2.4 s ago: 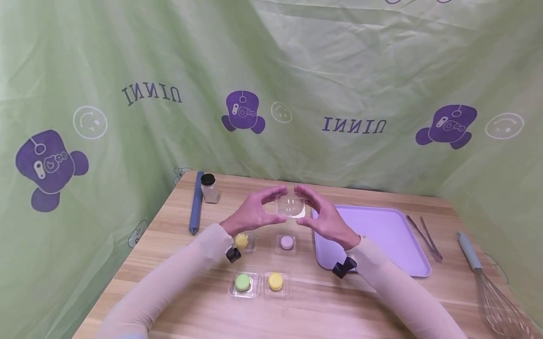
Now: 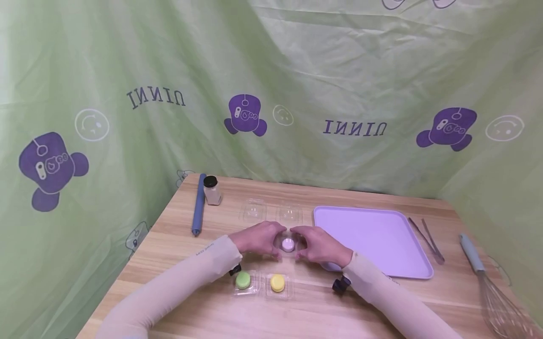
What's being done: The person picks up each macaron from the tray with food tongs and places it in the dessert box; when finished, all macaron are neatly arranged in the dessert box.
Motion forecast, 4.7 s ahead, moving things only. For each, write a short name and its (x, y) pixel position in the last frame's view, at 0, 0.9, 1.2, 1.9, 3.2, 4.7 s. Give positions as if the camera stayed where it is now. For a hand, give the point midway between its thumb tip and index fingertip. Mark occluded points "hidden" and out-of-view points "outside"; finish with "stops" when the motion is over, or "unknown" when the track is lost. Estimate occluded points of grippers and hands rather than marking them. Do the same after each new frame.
left hand: (285, 246) (267, 199) (240, 171) (248, 201) (251, 203) (264, 202)
right hand: (293, 245) (308, 207) (314, 173) (263, 198) (259, 202) (275, 205)

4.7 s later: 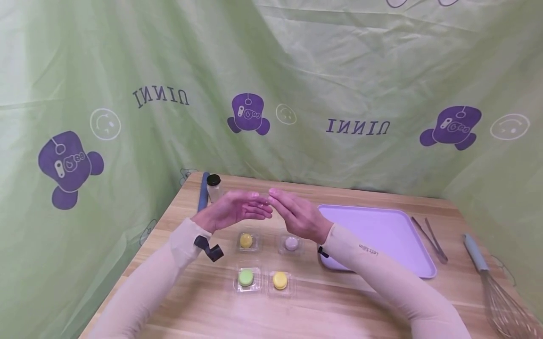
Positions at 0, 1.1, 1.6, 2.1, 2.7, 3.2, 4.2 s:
clear plastic lid: (264, 202) (256, 215) (255, 247) (252, 262) (247, 274) stops
left hand: (266, 201) (253, 216) (253, 247) (251, 260) (246, 276) stops
right hand: (277, 204) (273, 209) (262, 247) (258, 261) (254, 274) (252, 273) (249, 279)

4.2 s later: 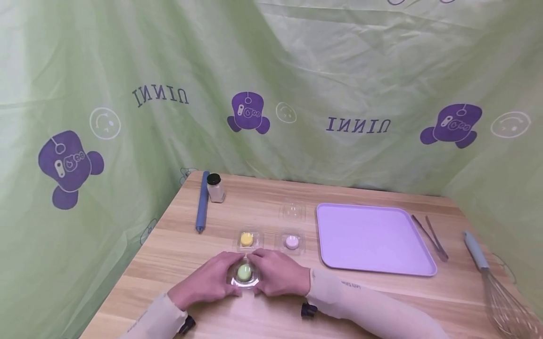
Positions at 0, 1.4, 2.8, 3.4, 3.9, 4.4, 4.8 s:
left hand: (243, 276) (240, 275) (266, 159) unknown
right hand: (250, 279) (248, 280) (315, 158) (316, 182) (305, 204) (300, 211) (299, 211)

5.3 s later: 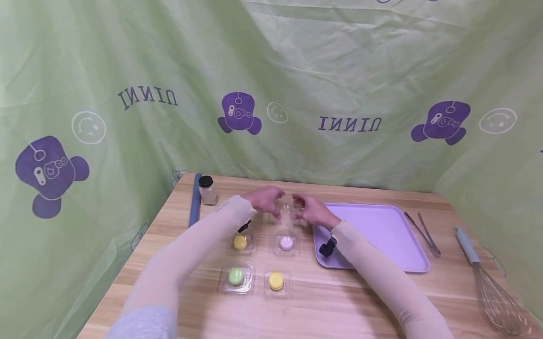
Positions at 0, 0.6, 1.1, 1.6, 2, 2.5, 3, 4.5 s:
clear plastic lid: (287, 206) (290, 188) (277, 195) (275, 199) (264, 187) (276, 215) (279, 240) (282, 271)
left hand: (284, 206) (277, 176) (276, 191) (275, 199) (267, 187) (273, 215) (277, 241) (278, 281)
right hand: (292, 206) (304, 180) (294, 196) (289, 200) (287, 192) (296, 206) (287, 241) (286, 276)

